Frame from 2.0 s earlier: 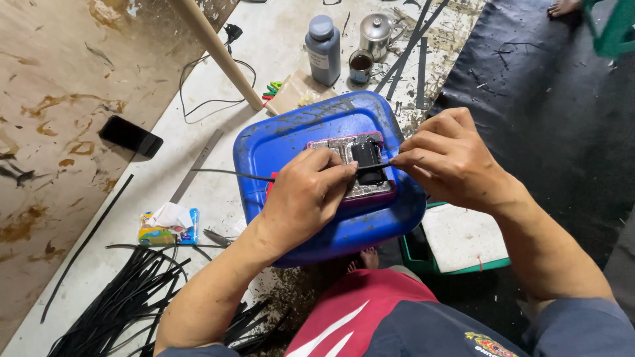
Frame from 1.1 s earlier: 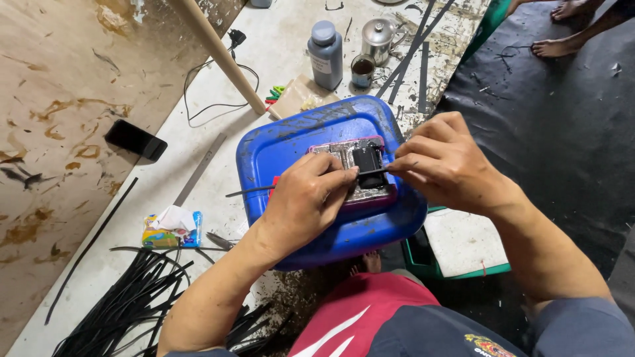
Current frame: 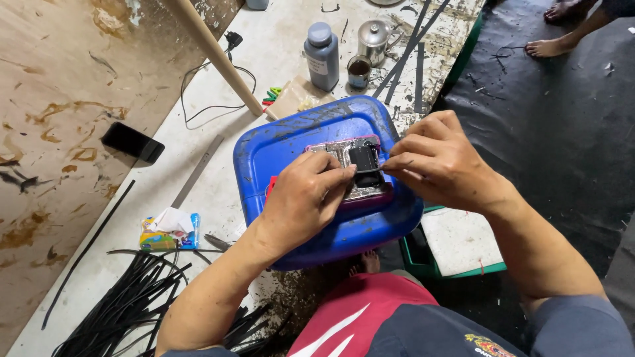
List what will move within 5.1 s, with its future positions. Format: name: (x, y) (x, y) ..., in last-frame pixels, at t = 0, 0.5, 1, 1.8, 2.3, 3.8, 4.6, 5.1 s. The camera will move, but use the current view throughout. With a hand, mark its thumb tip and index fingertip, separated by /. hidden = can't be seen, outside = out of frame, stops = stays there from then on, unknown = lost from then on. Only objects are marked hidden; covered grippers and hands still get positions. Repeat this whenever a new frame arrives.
long black strip: (369, 172) (365, 173) (359, 172) (379, 170) (392, 168) (406, 166) (413, 200) (422, 245)
left hand: (347, 179)/(355, 179) (347, 179)/(357, 176) (346, 178)/(357, 176) (366, 212)/(373, 164) (377, 215)/(385, 160) (385, 191)/(355, 132) (411, 215)/(400, 222) (407, 246)/(403, 258)
right hand: (385, 165)/(388, 167) (378, 168)/(381, 169) (369, 169)/(369, 171) (402, 160)/(392, 168) (412, 162)/(402, 167) (423, 170)/(423, 166) (432, 208)/(427, 208) (430, 252)/(431, 252)

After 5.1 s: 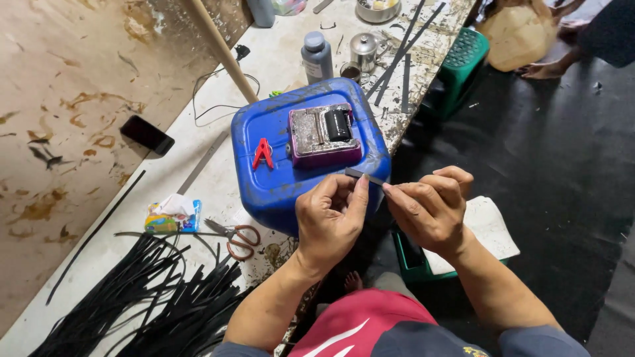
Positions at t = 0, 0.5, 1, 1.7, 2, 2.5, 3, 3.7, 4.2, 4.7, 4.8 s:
long black strip: (377, 181) (381, 240) outside outside outside outside outside outside outside outside outside
left hand: (363, 180)/(361, 192) (368, 238)/(373, 249) outside outside outside outside unknown
right hand: (385, 190)/(385, 189) (386, 250)/(387, 247) (385, 354)/(388, 348) outside outside outside outside outside outside outside outside

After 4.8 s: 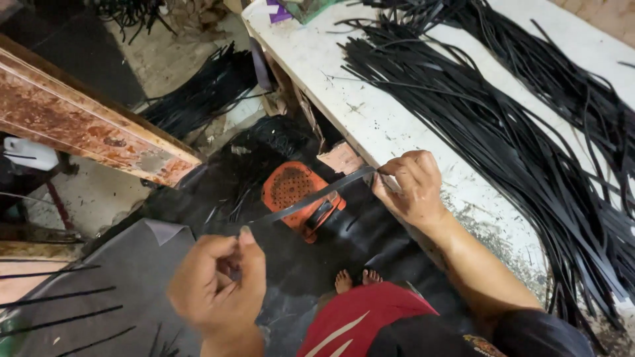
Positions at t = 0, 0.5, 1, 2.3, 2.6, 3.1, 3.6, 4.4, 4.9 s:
long black strip: (352, 177) (313, 104) outside outside outside outside hidden hidden hidden
left hand: (243, 232)/(242, 247) (244, 203)/(240, 218) (243, 140)/(242, 149) (224, 59)/(224, 66) (224, 48)/(227, 58) outside outside outside outside
right hand: (375, 171)/(385, 171) (332, 95)/(347, 106) outside outside outside outside unknown

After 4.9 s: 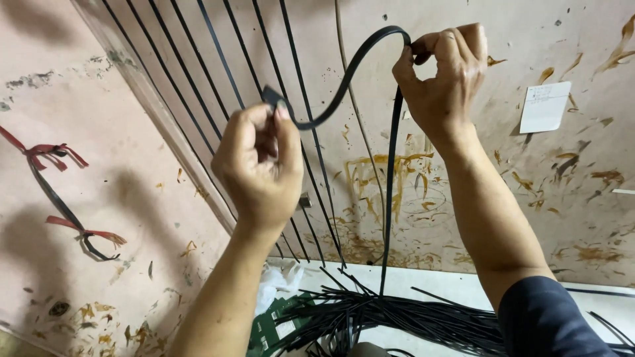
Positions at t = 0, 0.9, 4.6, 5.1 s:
long black strip: (404, 45) (402, 59) (329, 62) (325, 67)
left hand: (279, 114)/(284, 126) outside outside outside

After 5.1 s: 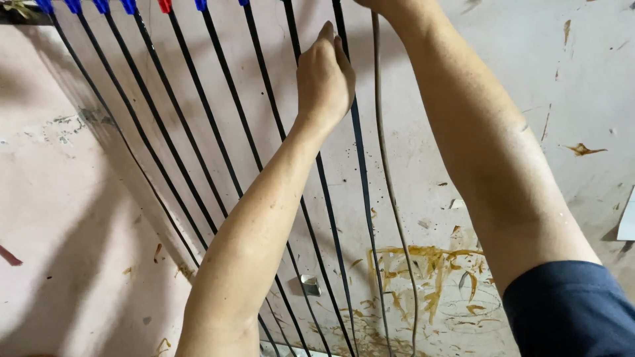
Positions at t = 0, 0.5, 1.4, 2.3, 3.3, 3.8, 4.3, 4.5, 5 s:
long black strip: (361, 167) (358, 182) (358, 182) (358, 182) (378, 302) (370, 270) stops
left hand: (333, 39)/(335, 28) (333, 117)/(329, 83) outside outside outside (349, 336)/(342, 319) (357, 307)/(349, 295) (355, 307)/(347, 294) (365, 315)/(363, 305)

